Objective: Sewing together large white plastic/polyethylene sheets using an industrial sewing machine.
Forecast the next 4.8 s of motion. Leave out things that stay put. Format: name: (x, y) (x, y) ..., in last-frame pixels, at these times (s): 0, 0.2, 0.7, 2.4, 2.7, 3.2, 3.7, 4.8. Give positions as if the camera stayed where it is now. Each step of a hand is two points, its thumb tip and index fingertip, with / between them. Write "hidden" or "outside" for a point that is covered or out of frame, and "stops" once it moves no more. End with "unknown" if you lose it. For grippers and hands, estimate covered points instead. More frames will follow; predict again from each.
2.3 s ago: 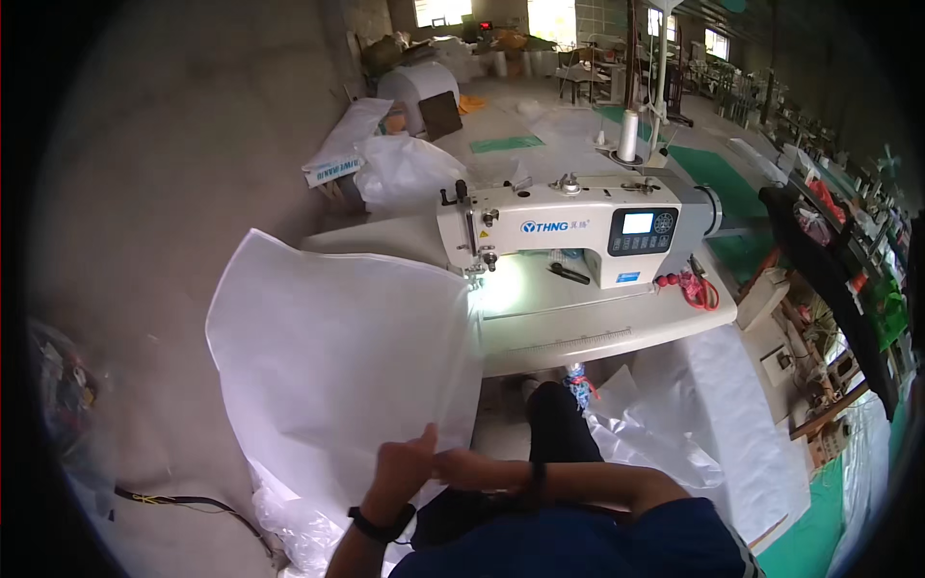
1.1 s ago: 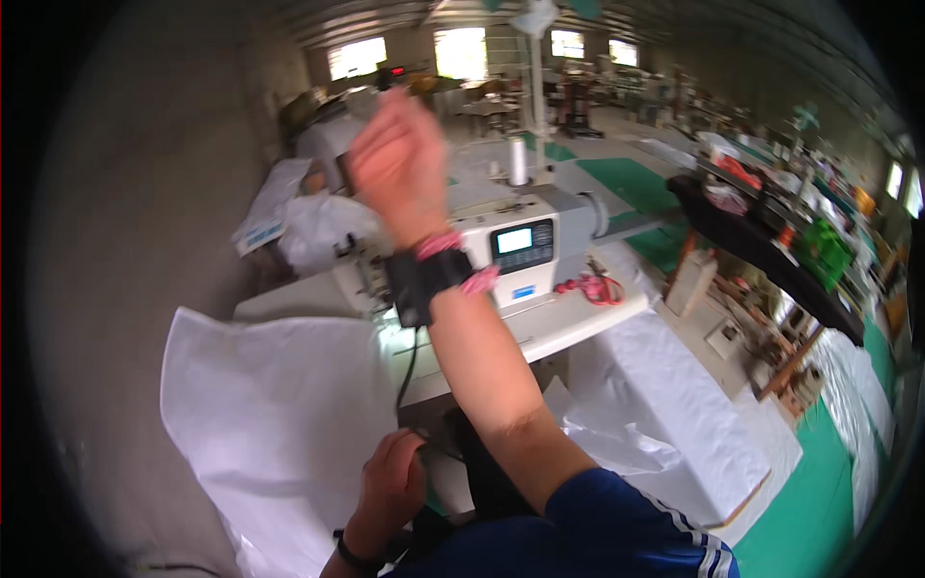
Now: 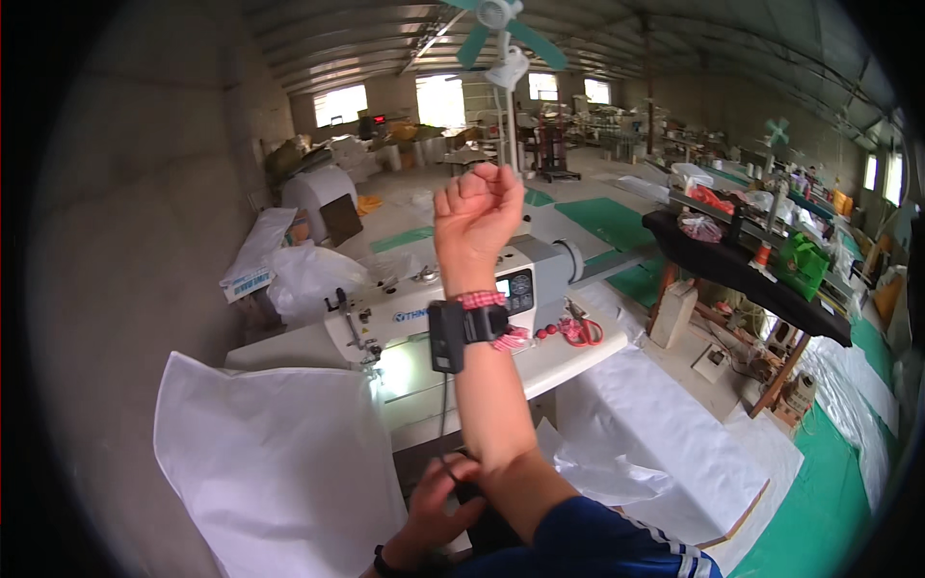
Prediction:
left hand: (481, 501)/(477, 469) (491, 519)/(490, 502) (397, 502)/(380, 497) (404, 509)/(398, 505) (420, 506)/(415, 508) (422, 514)/(415, 516) (415, 495)/(412, 496) (297, 468)/(277, 453)
right hand: (513, 168)/(484, 172) (473, 238)/(452, 251) (400, 532)/(394, 525) (393, 402)/(401, 402) (389, 388)/(393, 384) (395, 407)/(395, 402) (401, 425)/(402, 402) (393, 411)/(396, 402)

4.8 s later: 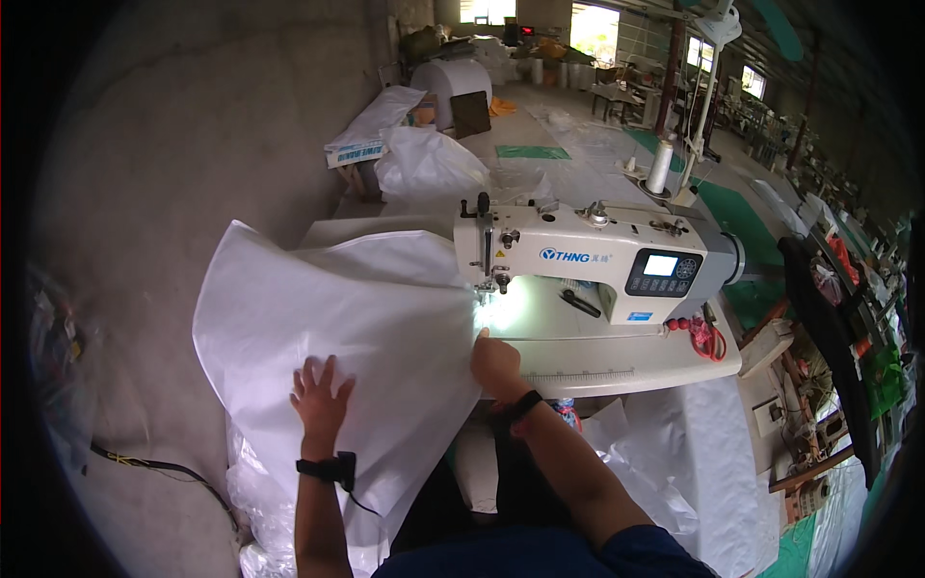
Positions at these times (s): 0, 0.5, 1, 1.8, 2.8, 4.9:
large white plastic sheet: (344, 361) (332, 347) (335, 328) (349, 306) (311, 344) (353, 392)
left hand: (349, 382)/(332, 360) (341, 340)/(334, 318) (362, 429)/(345, 407) (267, 370)/(253, 352) (327, 370)/(312, 324) (378, 448)/(365, 432)
right hand: (481, 349)/(487, 337) (464, 368)/(471, 361) (365, 418)/(364, 411) (365, 487)/(342, 489) (355, 399)/(361, 407) (464, 523)/(458, 521)

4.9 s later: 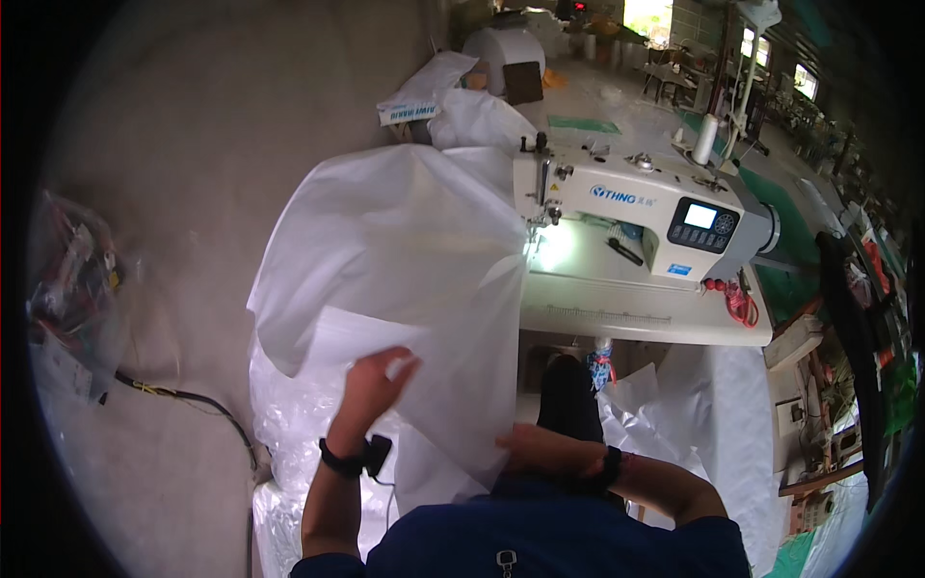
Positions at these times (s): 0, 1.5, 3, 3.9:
large white plastic sheet: (397, 311) (388, 307) (399, 286) (405, 268)
left hand: (414, 369)/(403, 355) (467, 441)/(459, 439) (492, 444)/(482, 446) (432, 337)/(416, 314)
right hand: (490, 452)/(484, 453) (461, 474)/(456, 472) (520, 319)/(531, 293) (512, 333)/(529, 303)

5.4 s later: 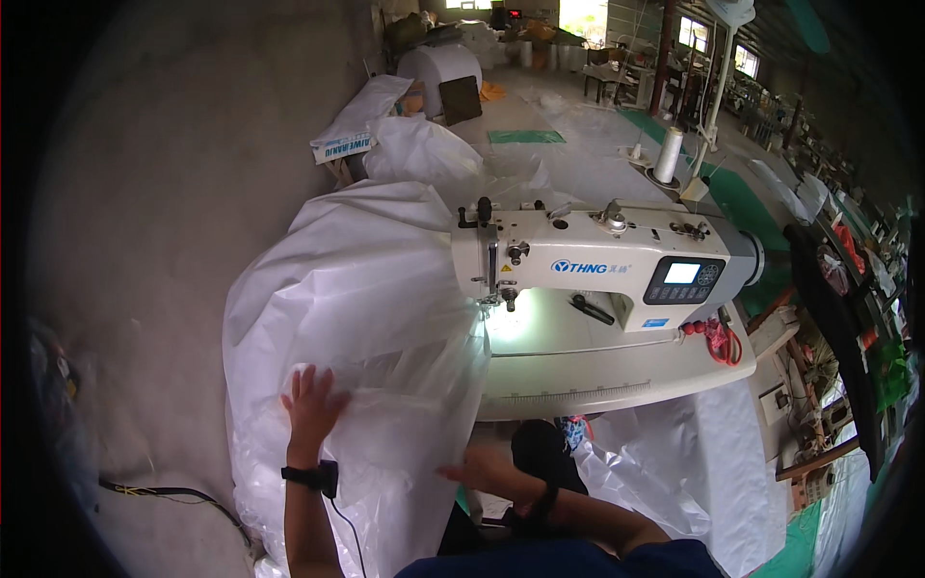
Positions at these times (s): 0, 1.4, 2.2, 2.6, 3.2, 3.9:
large white plastic sheet: (358, 354) (349, 405) (349, 394) (351, 366) (357, 375) (345, 378)
left hand: (345, 394)/(328, 371) (248, 484)/(253, 486) (319, 376)/(305, 356) (304, 342)/(296, 324) (439, 401)/(429, 370) (484, 386)/(476, 386)
right hand: (448, 464)/(463, 451) (491, 461)/(496, 458) (481, 462)/(486, 475) (459, 468)/(457, 457) (498, 412)/(502, 410) (495, 385)/(504, 384)

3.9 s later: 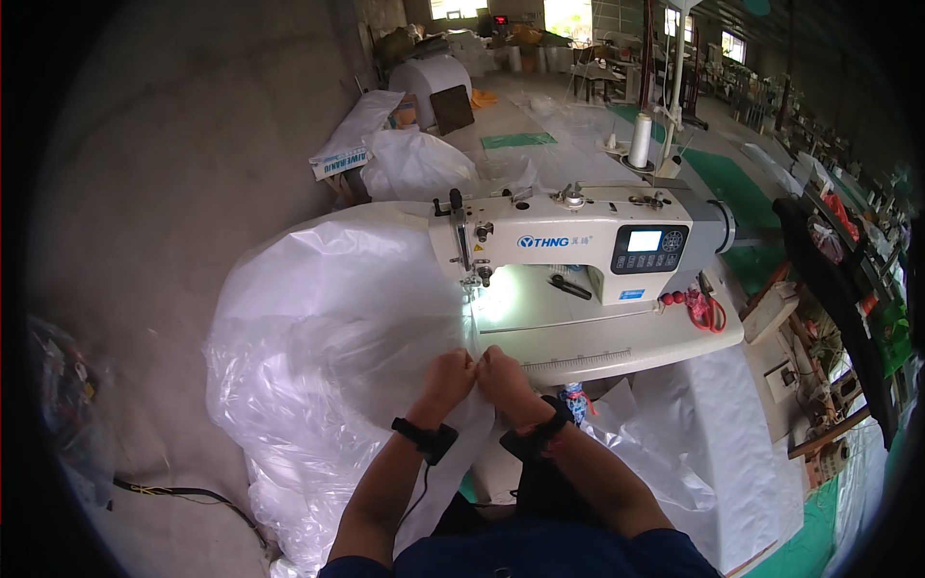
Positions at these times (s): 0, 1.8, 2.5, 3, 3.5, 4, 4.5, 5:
large white plastic sheet: (344, 361) (347, 361) (361, 365) (353, 364) (357, 377) (346, 390) (346, 381) (346, 363)
left hand: (471, 364)/(464, 364) (361, 336)/(346, 319) (345, 327)/(334, 314) (358, 360)/(342, 339) (382, 358)/(375, 341) (478, 428)/(472, 430) (365, 392)/(352, 370) (360, 355)/(350, 337)
right hand: (480, 360)/(490, 361) (493, 336)/(495, 317) (486, 487)/(476, 486) (454, 427)/(456, 417) (489, 441)/(484, 441) (478, 409)/(476, 412) (472, 414)/(477, 380) (473, 367)/(480, 340)

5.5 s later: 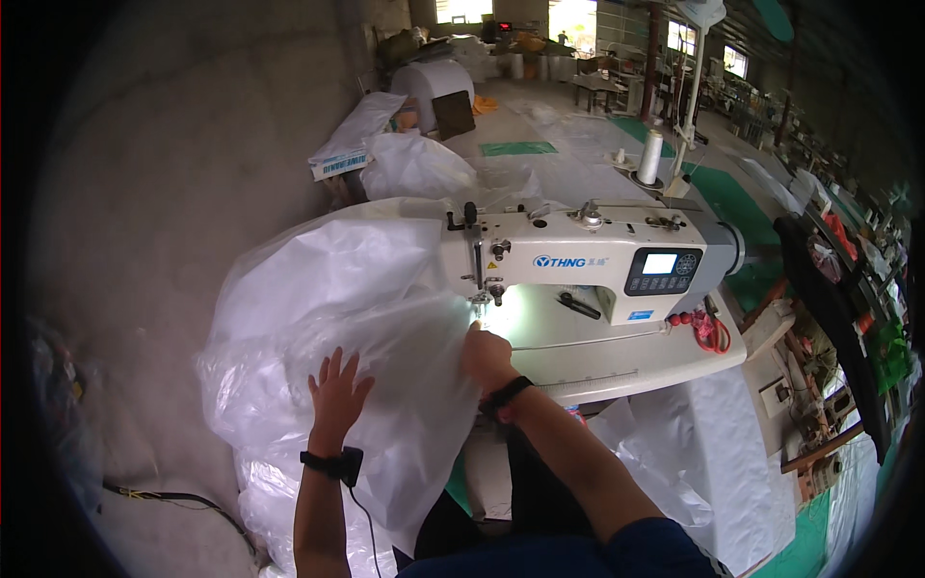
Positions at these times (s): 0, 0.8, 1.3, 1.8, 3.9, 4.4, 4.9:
large white plastic sheet: (340, 368) (359, 373) (346, 408) (352, 399) (359, 416) (377, 434) (376, 442)
left hand: (366, 378)/(350, 353) (308, 368)/(313, 357) (473, 551)/(445, 513) (308, 549)/(311, 548) (494, 513)/(482, 513) (505, 558)/(502, 547) (518, 536)/(523, 531)
right hand: (473, 351)/(483, 328) (517, 537)/(496, 527) (460, 503)/(460, 501) (486, 483)/(475, 486) (495, 487)/(486, 478) (517, 496)/(500, 494) (523, 495)/(505, 494)

